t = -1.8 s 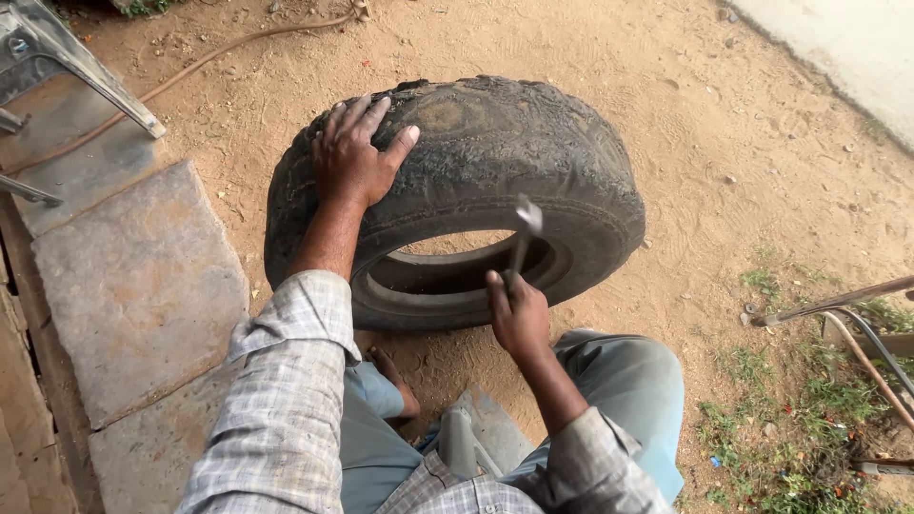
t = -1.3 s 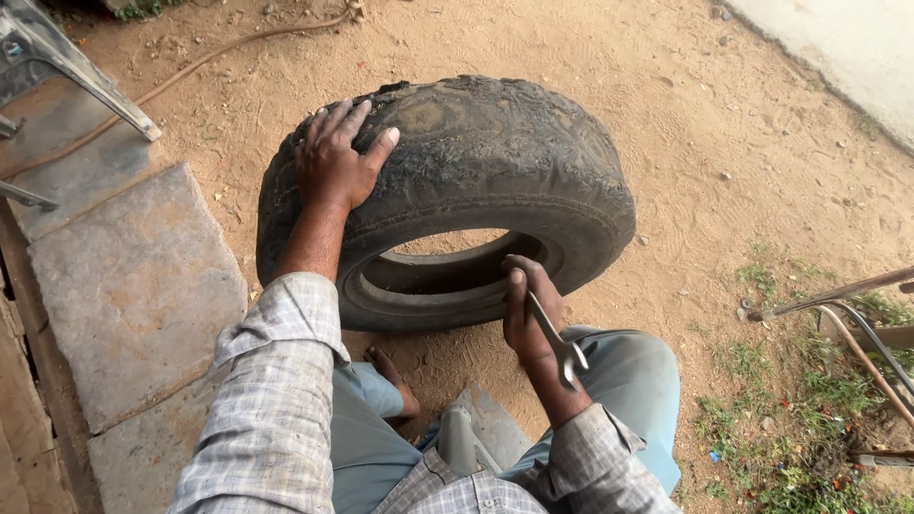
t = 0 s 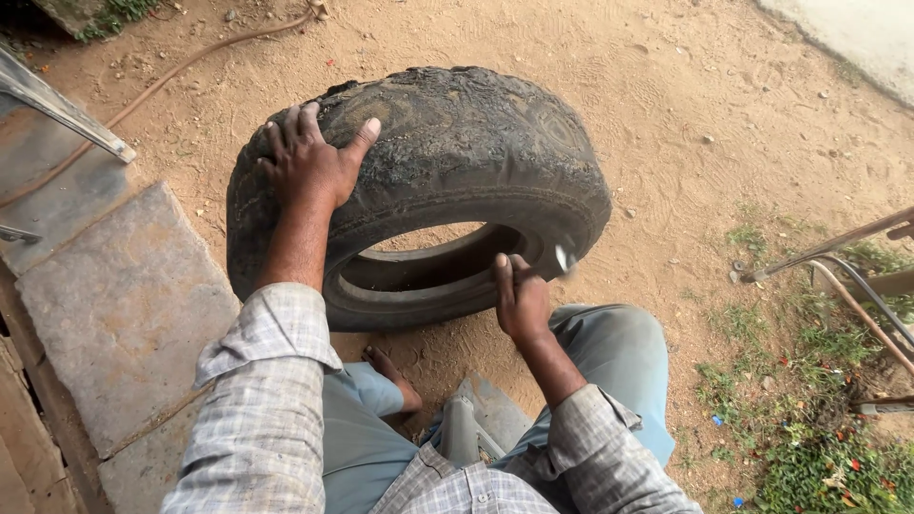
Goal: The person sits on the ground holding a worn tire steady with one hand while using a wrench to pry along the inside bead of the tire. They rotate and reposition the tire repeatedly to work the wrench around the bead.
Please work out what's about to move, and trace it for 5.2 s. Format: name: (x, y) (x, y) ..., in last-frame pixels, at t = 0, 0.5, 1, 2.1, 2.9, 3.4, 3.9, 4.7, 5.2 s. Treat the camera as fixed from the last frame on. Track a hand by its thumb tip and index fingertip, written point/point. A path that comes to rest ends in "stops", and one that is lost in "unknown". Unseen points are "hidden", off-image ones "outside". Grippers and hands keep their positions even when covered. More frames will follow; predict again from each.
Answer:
worn black tire: (418, 188) (428, 183) (438, 182) (430, 185) (422, 184) (413, 186) stops
open-end steel wrench: (543, 266) (565, 240) (564, 258) (583, 246) (581, 262) (556, 253) (479, 243) (530, 276) (523, 227)
right hand: (501, 257)/(497, 275) (525, 254)/(518, 274) (526, 251)/(518, 266) (540, 254)/(530, 268) (539, 249)/(527, 267) (508, 260)/(503, 271) (461, 272)/(473, 284) (488, 259)/(486, 266) (496, 254)/(501, 277)

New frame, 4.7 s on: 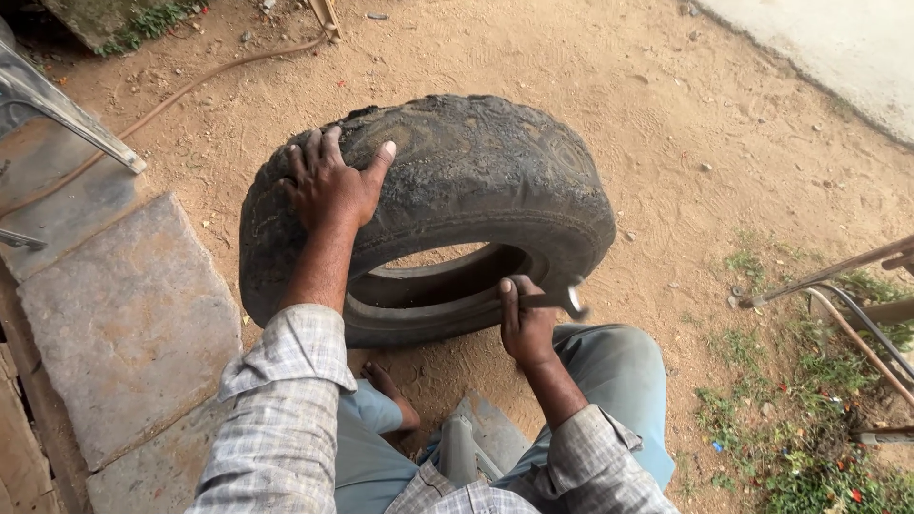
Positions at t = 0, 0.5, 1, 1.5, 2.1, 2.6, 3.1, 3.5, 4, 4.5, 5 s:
worn black tire: (427, 211) (427, 208) (431, 212) (423, 227) (403, 245) (373, 238) (363, 238) (350, 242) (336, 250) stops
open-end steel wrench: (544, 300) (536, 250) (588, 309) (521, 277) (481, 308) (495, 367) (487, 286) (512, 295) (508, 329) (497, 308) (504, 301)
left hand: (394, 151)/(331, 127) (386, 148)/(325, 125) (377, 158)/(318, 134) (342, 180)/(288, 156) (387, 237)/(327, 180) (366, 196)/(287, 160) (340, 180)/(260, 155) (311, 187)/(234, 166) (269, 210)/(193, 191) (263, 218)/(187, 201) (271, 218)/(194, 198)
right hand: (505, 282)/(501, 288) (509, 276)/(513, 298) (545, 278)/(530, 279) (498, 299)/(505, 319) (473, 315)/(488, 322) (464, 317)/(465, 315) (470, 302)/(479, 317) (478, 297)/(479, 316) (477, 294)/(480, 308) (467, 305)/(464, 324) (475, 307)/(470, 323)

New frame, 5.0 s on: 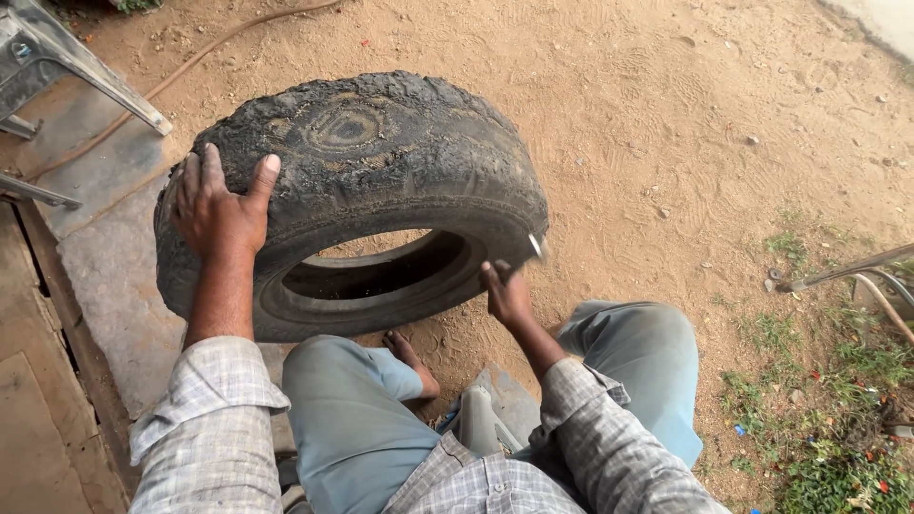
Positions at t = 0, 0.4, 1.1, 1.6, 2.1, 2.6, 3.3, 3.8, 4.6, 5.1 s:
worn black tire: (351, 198) (359, 192) (365, 191) (359, 196) (369, 195) (376, 191) (341, 224) (354, 230) (429, 239) (431, 246)
open-end steel wrench: (518, 260) (532, 250) (565, 260) (530, 261) (572, 267) (551, 264) (583, 171) (588, 178) (611, 283) (528, 383)
left hand: (278, 164)/(207, 144) (292, 156)/(217, 137) (299, 156)/(224, 136) (301, 158)/(226, 138) (302, 156)/(228, 138) (304, 156)/(229, 135) (314, 203)/(247, 164) (396, 208)/(329, 147) (452, 207)/(406, 131) (430, 191)/(350, 126)
right hand: (489, 265)/(483, 280) (497, 264)/(493, 283) (523, 254)/(511, 266) (504, 262)/(500, 280) (538, 243)/(529, 254) (530, 250)/(526, 262) (511, 211)/(502, 224) (533, 186)/(526, 180) (599, 268)/(597, 265) (524, 373)/(529, 356)

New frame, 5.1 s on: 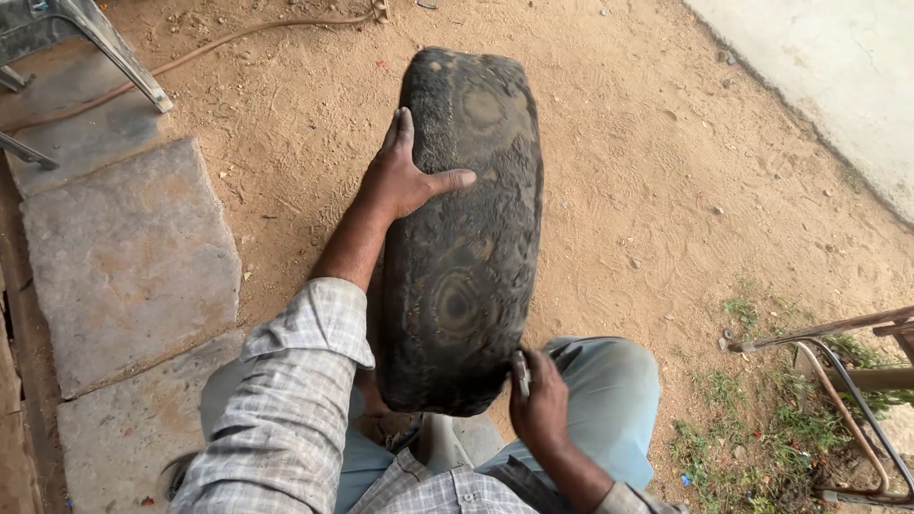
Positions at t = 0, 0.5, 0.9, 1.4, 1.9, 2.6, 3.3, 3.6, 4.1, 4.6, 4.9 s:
worn black tire: (454, 231) (462, 195) (458, 174) (469, 177) (522, 201) (599, 198) (535, 168) (484, 168) (470, 162) (465, 173) (459, 169)
open-end steel wrench: (521, 376) (531, 298) (615, 205) (546, 227) (685, 240) (780, 325) (739, 79) (601, 57) (561, 108) (529, 285) (403, 270)
left hand: (471, 177)/(397, 106) (474, 155)/(459, 84) (462, 153)/(479, 96) (507, 156)/(527, 107) (476, 171)/(438, 116) (590, 140)/(568, 81) (494, 134)/(438, 113) (363, 137)/(326, 128) (331, 103)/(311, 102) (359, 111)/(335, 93) (354, 109)/(330, 89)
right hand: (519, 366)/(523, 351) (507, 321)/(494, 306) (587, 217)/(597, 192) (562, 211)/(574, 186) (690, 224)/(689, 209) (775, 309)/(773, 300) (708, 101)/(696, 107) (593, 74)/(586, 76) (553, 130)/(565, 119) (498, 240)/(489, 237) (399, 273)/(410, 273)

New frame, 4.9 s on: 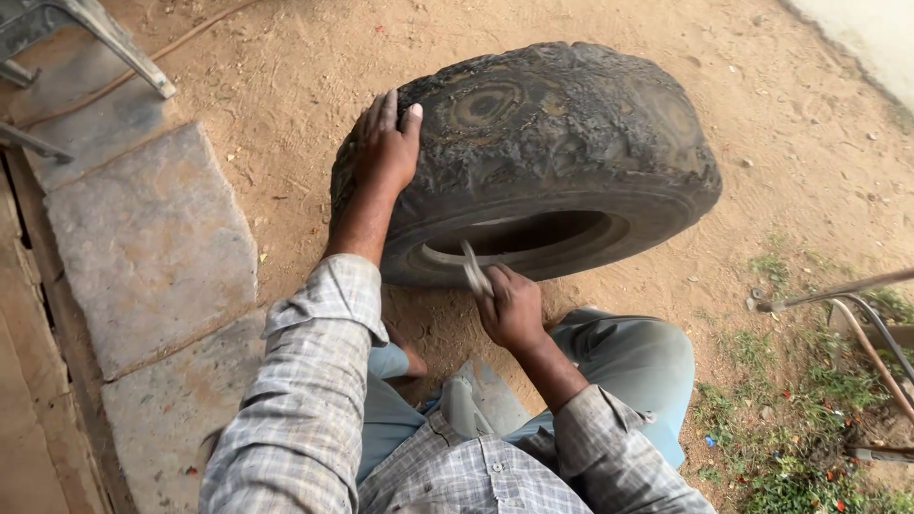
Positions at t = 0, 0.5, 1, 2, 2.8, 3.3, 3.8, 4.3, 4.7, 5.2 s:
worn black tire: (524, 166) (509, 164) (512, 159) (521, 160) (541, 156) (537, 156) (532, 153) (551, 154) (552, 152) (537, 156)
open-end steel wrench: (477, 276) (477, 312) (530, 296) (560, 295) (558, 238) (589, 277) (595, 229) (630, 180) (614, 193) (619, 191)
left hand: (418, 107)/(388, 86) (410, 110)/(380, 89) (400, 111)/(374, 96) (411, 123)/(377, 100) (522, 122)/(481, 80) (515, 121)/(475, 80) (556, 177)/(553, 121) (560, 179)/(541, 164) (533, 173)/(512, 149) (511, 178)/(482, 197)
right hand: (474, 279)/(482, 278) (465, 263)/(476, 279) (501, 254)/(509, 273) (537, 242)/(533, 255) (542, 242)/(545, 258) (566, 230)/(556, 247) (564, 231)/(556, 257) (640, 138)/(639, 124) (636, 144)/(638, 120) (633, 145)/(633, 124)

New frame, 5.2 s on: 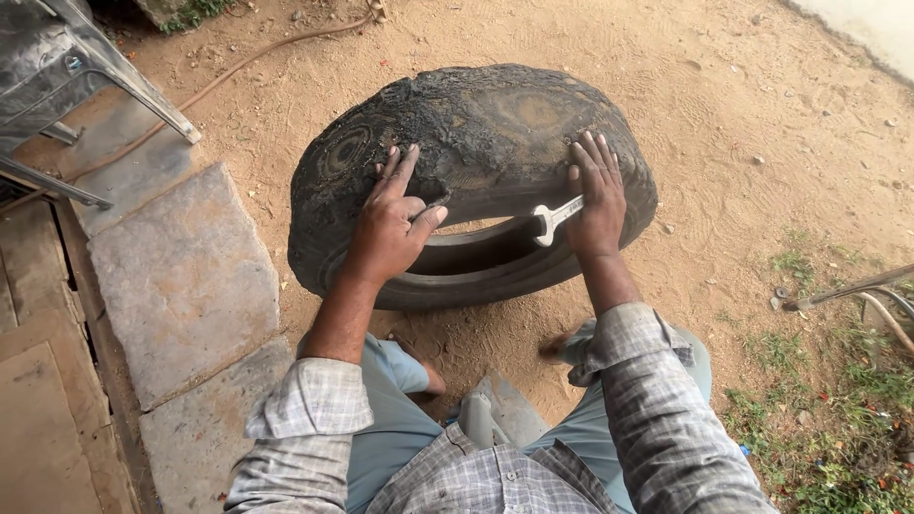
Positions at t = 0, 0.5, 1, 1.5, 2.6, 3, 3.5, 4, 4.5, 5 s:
worn black tire: (473, 186) (475, 181) (457, 187) (457, 188) (434, 186) (437, 186) stops
open-end steel wrench: (566, 211) (563, 216) (569, 274) (536, 285) (498, 213) (515, 233) (504, 225) (544, 240) (502, 229) (502, 251)
right hand: (572, 165)/(572, 143) (573, 163)/(573, 142) (549, 231)/(539, 245) (502, 279)/(498, 289) (489, 256)/(501, 268) (494, 267)/(503, 275) (507, 265)/(519, 276) (515, 267)/(517, 271) (494, 268)/(508, 280) (475, 267)/(482, 268)

